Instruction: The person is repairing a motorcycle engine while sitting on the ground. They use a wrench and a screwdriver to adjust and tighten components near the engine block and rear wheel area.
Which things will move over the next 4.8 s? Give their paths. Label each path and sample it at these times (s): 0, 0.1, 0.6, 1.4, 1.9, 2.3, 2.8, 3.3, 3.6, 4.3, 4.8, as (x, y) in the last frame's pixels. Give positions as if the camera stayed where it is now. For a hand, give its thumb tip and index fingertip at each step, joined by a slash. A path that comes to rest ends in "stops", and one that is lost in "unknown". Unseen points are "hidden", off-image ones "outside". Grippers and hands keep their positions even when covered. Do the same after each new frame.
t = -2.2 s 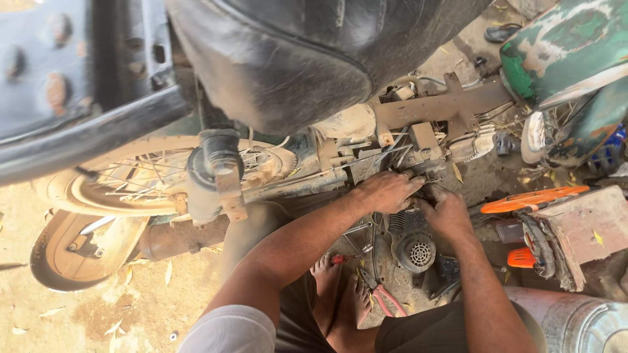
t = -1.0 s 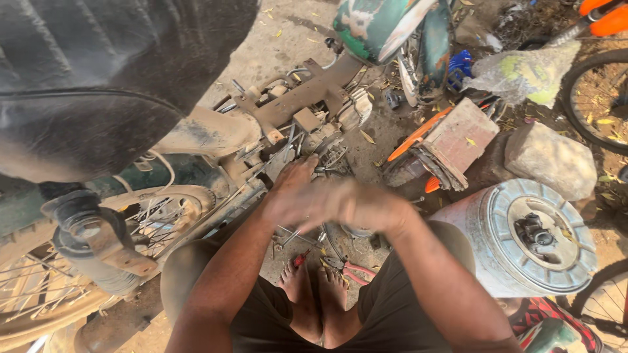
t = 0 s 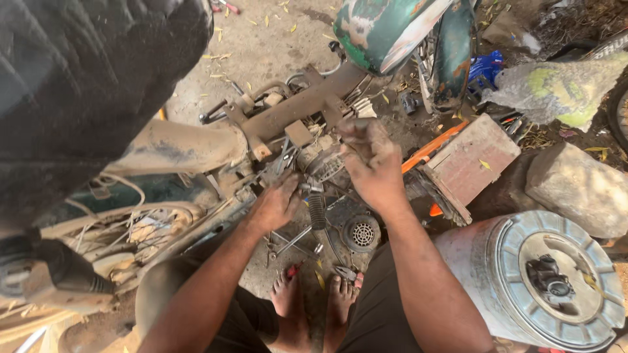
black throttle slide with needle: (313, 188) (315, 190) (319, 186) (326, 181) (330, 174) (314, 167) (319, 170) (327, 174) (332, 165) (330, 181) (336, 185)
left hand: (300, 196)/(302, 180) (304, 202)/(304, 182) (304, 191)/(313, 176) (318, 190)/(324, 175) (324, 189)/(325, 168) (319, 177)/(323, 169) (316, 178)/(319, 174) (323, 185)/(323, 178) (328, 173)/(330, 174) (326, 189)/(316, 156) (328, 198)/(324, 163)
right hand: (343, 154)/(344, 135) (346, 147)/(342, 135) (302, 141)/(307, 130) (337, 259)/(312, 240) (349, 148)/(361, 126) (310, 169)/(314, 154) (326, 173)/(327, 157) (360, 154)/(363, 142) (350, 141)/(356, 129) (327, 195)/(333, 155) (339, 204)/(349, 184)

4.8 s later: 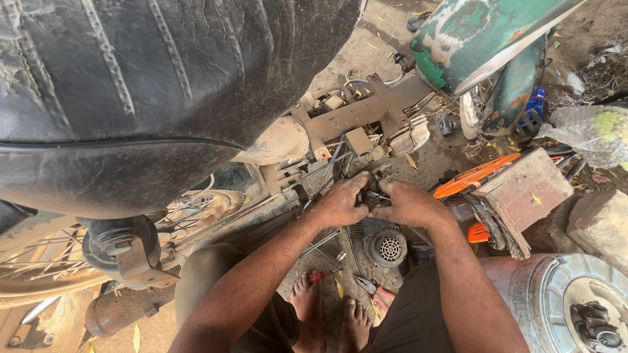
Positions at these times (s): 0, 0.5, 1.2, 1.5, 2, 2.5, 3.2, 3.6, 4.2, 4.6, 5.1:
left hand: (364, 208)/(364, 173) (363, 213)/(362, 208) (362, 210)/(358, 206) (360, 198)/(362, 173) (358, 206)/(361, 176) (354, 203)/(358, 179) (359, 201)/(361, 190) (360, 201)/(366, 173) (362, 201)/(362, 183) (357, 199)/(367, 180) (360, 198)/(368, 183)
right hand: (376, 216)/(387, 198) (371, 217)/(377, 180) (371, 212)/(380, 179) (370, 214)/(379, 194) (367, 208)/(379, 205) (361, 207)/(382, 204) (363, 200)/(370, 196) (364, 200)/(375, 198) stops

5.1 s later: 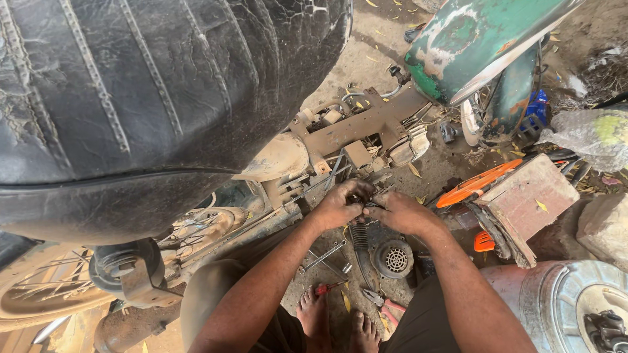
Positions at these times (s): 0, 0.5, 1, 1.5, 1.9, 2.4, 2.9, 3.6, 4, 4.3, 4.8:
left hand: (363, 209)/(370, 193) (362, 216)/(363, 199) (360, 215)/(361, 195) (357, 213)/(363, 184) (358, 208)/(365, 188) (355, 203)/(358, 175) (358, 206)/(364, 182) (356, 206)/(355, 177) (361, 202)/(359, 180) (356, 199)/(356, 184) (351, 204)/(351, 177)
right hand: (367, 214)/(375, 212) (373, 222)/(377, 207) (372, 220)/(377, 198) (372, 217)/(379, 200) (425, 193)/(453, 167) (367, 191)/(376, 186) (371, 202)/(369, 207) (362, 199)/(363, 196) (364, 196)/(362, 197) (357, 194)/(357, 199) (361, 205)/(363, 191)

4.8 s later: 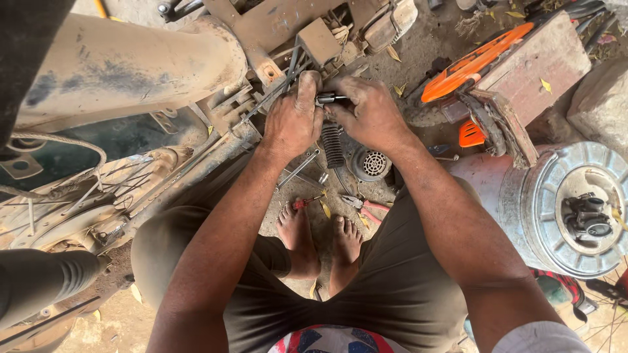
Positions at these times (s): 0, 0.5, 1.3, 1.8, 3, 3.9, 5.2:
black throttle slide with needle: (330, 98) (334, 101) (334, 100) (333, 99) hidden (346, 106) hidden
left hand: (318, 108)/(313, 71) (320, 107)/(313, 66) (322, 110)/(321, 77) (315, 103)/(318, 73) (328, 107)/(341, 67) (330, 113)/(336, 93) (345, 112)/(347, 94)
right hand: (330, 109)/(331, 91) (329, 110)/(334, 96) (331, 109)/(332, 95) (327, 105)/(322, 89) (335, 110)/(340, 96) (339, 119)/(349, 111) (348, 113)/(359, 106)

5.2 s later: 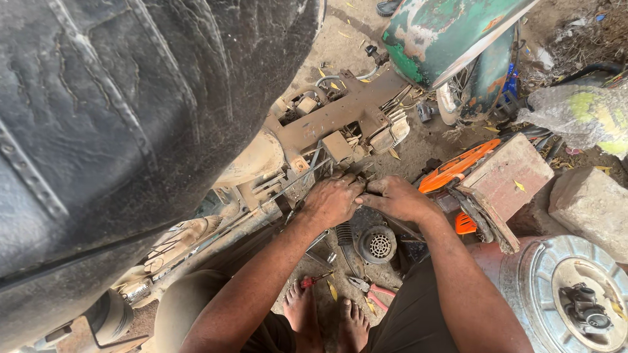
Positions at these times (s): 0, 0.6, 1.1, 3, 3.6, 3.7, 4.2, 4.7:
left hand: (356, 201)/(358, 186) (358, 195)/(363, 176) (363, 197)/(366, 184) (353, 198)/(358, 179) (362, 188)/(362, 165) (361, 192)/(360, 170) (357, 189)/(357, 176) (355, 187)/(358, 170)
right hand: (359, 202)/(368, 197) (362, 195)/(372, 189) (369, 187)/(376, 182) unknown

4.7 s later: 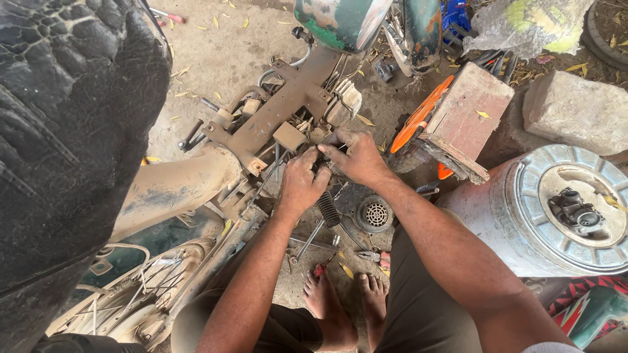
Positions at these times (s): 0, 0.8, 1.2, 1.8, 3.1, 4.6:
small metal carburetor: (576, 213) (576, 213) (576, 213) (576, 213) (553, 201) (283, 196)
black throttle slide with needle: hidden (330, 151) (354, 125) hidden hidden hidden
left hand: (323, 167)/(321, 150) (324, 166)/(319, 160) (305, 215)/(307, 201) (276, 207)/(276, 199) (336, 217)/(337, 207) (307, 191)/(293, 173)
right hand: (322, 149)/(333, 146) (322, 144)/(325, 158) (346, 136)/(355, 155) (322, 210)/(319, 213) (516, 204)/(557, 187) (311, 276)/(313, 269)

